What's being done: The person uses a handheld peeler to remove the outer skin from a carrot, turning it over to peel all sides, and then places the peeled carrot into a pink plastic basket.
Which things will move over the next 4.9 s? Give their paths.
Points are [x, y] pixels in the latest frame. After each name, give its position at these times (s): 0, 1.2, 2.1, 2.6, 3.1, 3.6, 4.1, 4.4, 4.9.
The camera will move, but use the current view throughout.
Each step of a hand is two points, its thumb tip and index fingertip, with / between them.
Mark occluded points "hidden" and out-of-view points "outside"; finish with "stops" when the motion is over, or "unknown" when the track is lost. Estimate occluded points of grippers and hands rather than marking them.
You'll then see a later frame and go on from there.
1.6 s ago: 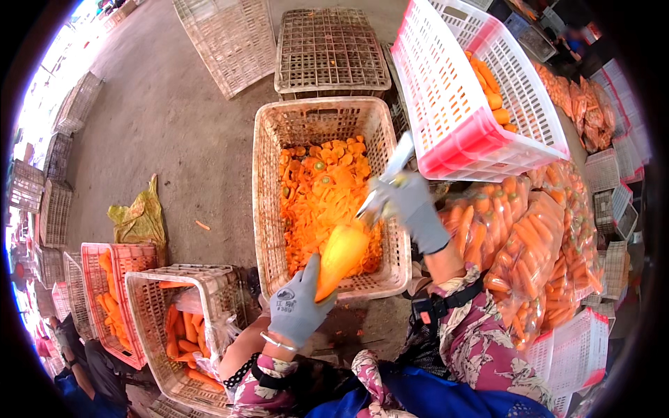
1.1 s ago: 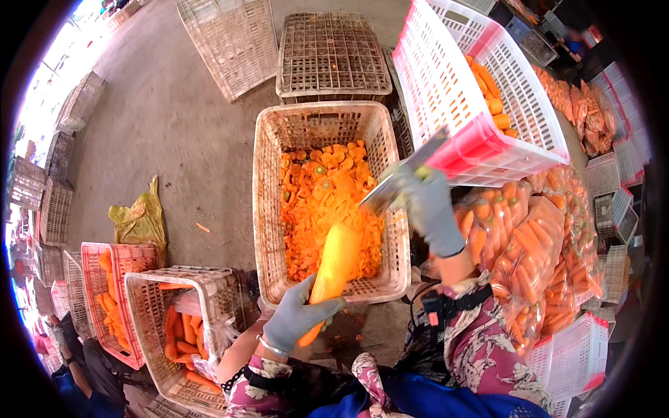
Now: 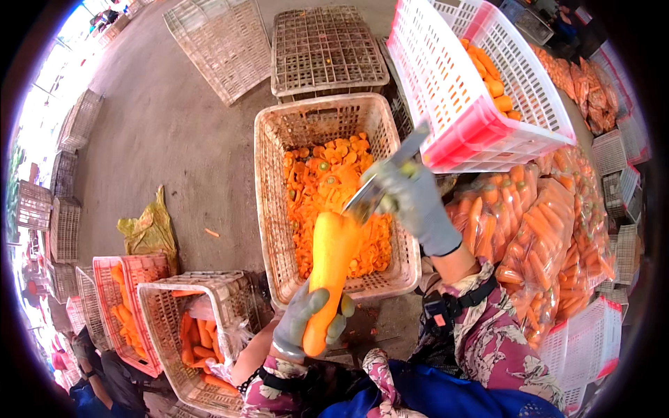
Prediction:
large orange carrot: [328, 277] [305, 261] [330, 282] [313, 287] [322, 280] [332, 277] [332, 279] [340, 267] [334, 281]
metal peeler knife: [387, 172] [365, 200] [368, 172] [333, 219] [345, 210] [390, 163] [372, 177] [396, 161] [351, 204]
left hand: [318, 294]/[340, 278] [270, 259]/[318, 250] [340, 299]/[323, 251] [296, 287]/[326, 271] [327, 297]/[320, 260] [346, 300]/[334, 262] [344, 304]/[330, 270] [352, 306]/[324, 267] [336, 294]/[337, 266]
right hand: [380, 164]/[369, 175] [369, 184]/[347, 204] [356, 182]/[359, 186] [323, 236]/[316, 238] [330, 228]/[331, 228] [377, 170]/[373, 173] [355, 185]/[359, 198] [384, 160]/[386, 170] [345, 203]/[331, 208]

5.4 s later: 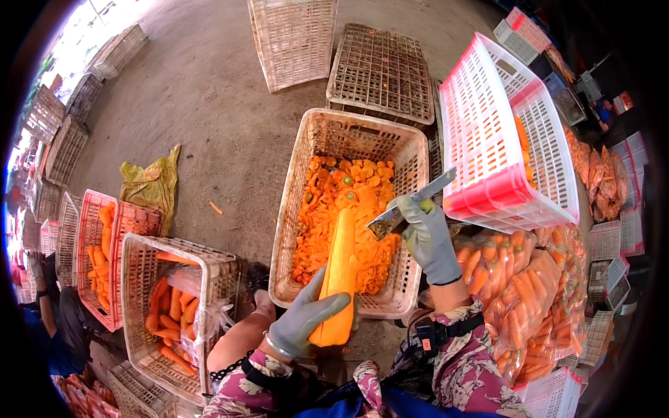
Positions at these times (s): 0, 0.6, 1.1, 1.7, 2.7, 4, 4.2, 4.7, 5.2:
large orange carrot: [339, 278] [343, 283] [345, 282] [345, 282] [354, 269] [363, 281] [367, 280] [351, 262] [340, 259]
metal peeler knife: [412, 203] [411, 205] [417, 203] [398, 211] [437, 196] [401, 211] [408, 206] [392, 223] [395, 214]
left hand: [343, 300]/[345, 267] [354, 307]/[342, 268] [354, 309]/[344, 277] [354, 310]/[340, 270] [355, 311]/[335, 277] [365, 316]/[358, 274] [366, 316]/[364, 279] [352, 301]/[343, 266] [344, 302]/[329, 265]
right hand: [410, 198]/[397, 198] [395, 207]/[395, 217] [404, 201]/[400, 210] [383, 217]/[380, 223] [427, 194]/[421, 202] [398, 207]/[386, 206] [413, 196]/[397, 193] [380, 225]/[379, 234] [382, 217]/[377, 225]

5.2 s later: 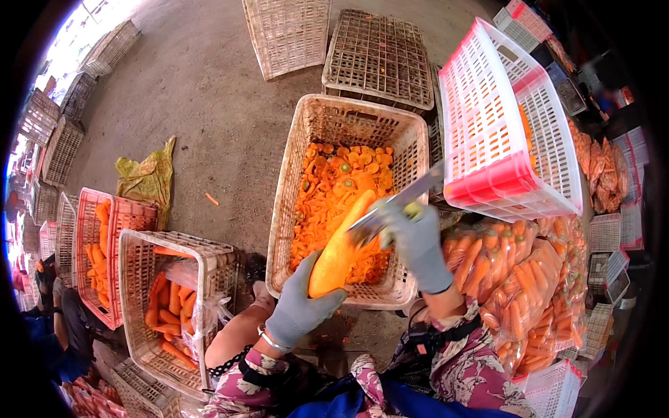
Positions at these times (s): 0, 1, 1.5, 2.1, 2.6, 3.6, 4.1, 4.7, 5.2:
large orange carrot: [340, 249] [348, 261] [343, 254] [345, 292] [345, 263] [320, 277] [340, 265] [286, 221] [333, 249]
metal peeler knife: [396, 202] [442, 179] [447, 175] [384, 216] [430, 185] [376, 235] [383, 232] [387, 273] [398, 222]
left hand: [344, 294]/[328, 255] [334, 305]/[321, 261] [333, 299]/[318, 254] [354, 305]/[359, 282] [350, 297]/[335, 264] [334, 289]/[320, 247] [324, 283]/[331, 250] [240, 236]/[283, 172] [346, 257]/[323, 224]
right hand: [383, 205]/[378, 213] [432, 174]/[429, 185] [438, 170]/[431, 173] [384, 210]/[362, 216] [424, 180]/[414, 186] [372, 238]/[377, 234] [366, 250]/[357, 244] [385, 263]/[371, 226] [384, 226]/[374, 213]

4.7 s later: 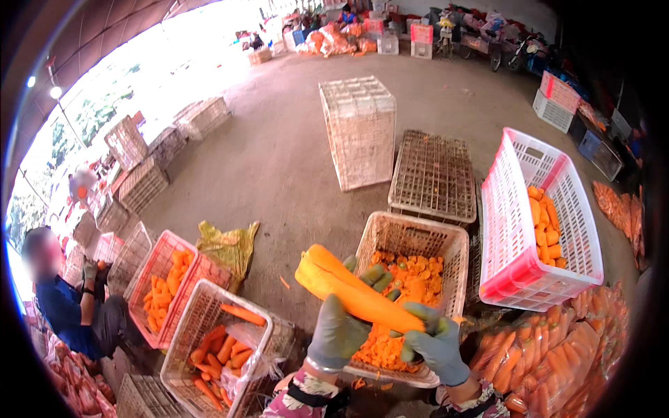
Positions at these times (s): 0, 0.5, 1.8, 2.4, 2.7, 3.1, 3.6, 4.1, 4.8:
large orange carrot: [355, 295] [381, 325] [371, 368] [373, 377] [374, 379] [376, 383] [379, 381] [377, 373] [374, 360]
metal peeler knife: [416, 340] [434, 312] [395, 371] [398, 374] [400, 376] [403, 380] [403, 370] [388, 360] [414, 332]
left hand: [331, 294]/[358, 266] [390, 332]/[378, 306] [381, 390]/[384, 365] [377, 401]/[384, 373] [375, 402]/[384, 376] [371, 410]/[387, 385] [376, 406]/[390, 384] [384, 391]/[379, 363] [388, 378]/[379, 351]
right hand: [415, 331]/[410, 308] [422, 313]/[417, 305] [392, 360]/[389, 342] [385, 365]/[379, 342] [386, 369]/[378, 347] [392, 369]/[381, 350] [394, 371]/[385, 350] [390, 362]/[392, 354] [401, 338]/[400, 337]

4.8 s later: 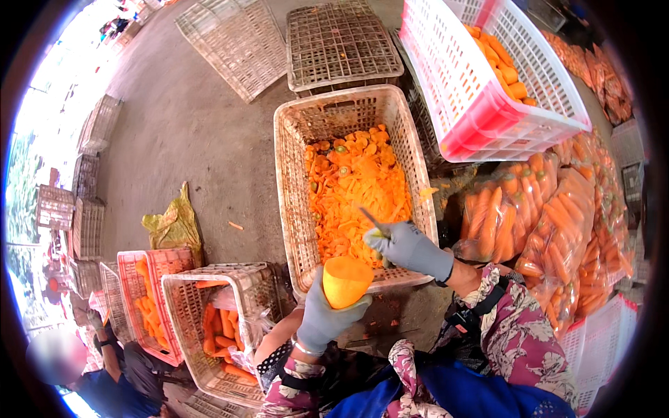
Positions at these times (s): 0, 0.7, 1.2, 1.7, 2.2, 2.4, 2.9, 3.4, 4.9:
large orange carrot: [346, 283] [372, 298] [374, 302] [367, 293] [341, 274] [340, 274] [365, 295] [375, 325] [342, 288]
metal peeler knife: [380, 228] [393, 206] [369, 220] [383, 208] [394, 204] [392, 211] [385, 214] [347, 226] [378, 188]
left hand: [371, 299]/[347, 270] [389, 317]/[389, 287] [390, 318]/[384, 282] [380, 303]/[354, 274] [374, 289]/[349, 256] [377, 281]/[348, 248] [385, 328]/[382, 289] [373, 365]/[392, 326] [357, 282]/[357, 266]
right hand: [368, 241]/[368, 238] [384, 200]/[361, 253] [351, 215]/[357, 256] [374, 188]/[368, 220] [393, 178]/[375, 229] [389, 191]/[369, 236] [386, 189]/[372, 239] [357, 203]/[359, 274] [379, 165]/[363, 215]

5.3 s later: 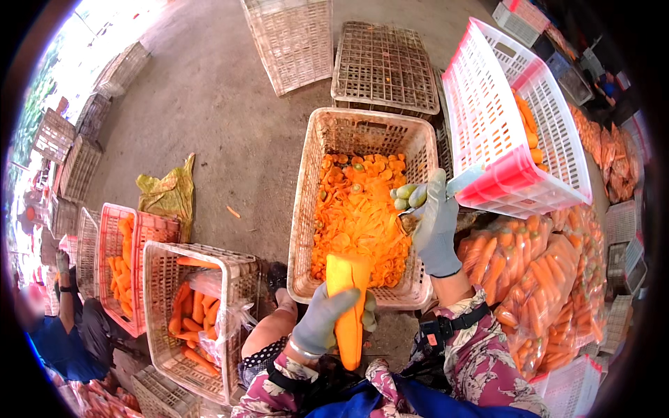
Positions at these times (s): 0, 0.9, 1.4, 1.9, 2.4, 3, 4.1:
large orange carrot: [347, 305] [385, 201] [543, 179] [574, 174] [540, 134] [554, 142] [558, 162]
metal peeler knife: [439, 194] [485, 196] [528, 193] [546, 175] [564, 147] [542, 165] [533, 176]
left hand: [349, 286]/[366, 278] [410, 229]/[399, 217] [544, 220]/[534, 214] [571, 219]/[564, 209] [553, 164]/[542, 142] [558, 172]/[549, 172] [556, 196]/[549, 198]
right hand: [434, 177]/[414, 198] [482, 188]/[461, 201] [531, 199]/[532, 188] [548, 180]/[551, 168] [553, 156]/[547, 166] [544, 170]/[543, 164] [541, 187]/[539, 182]

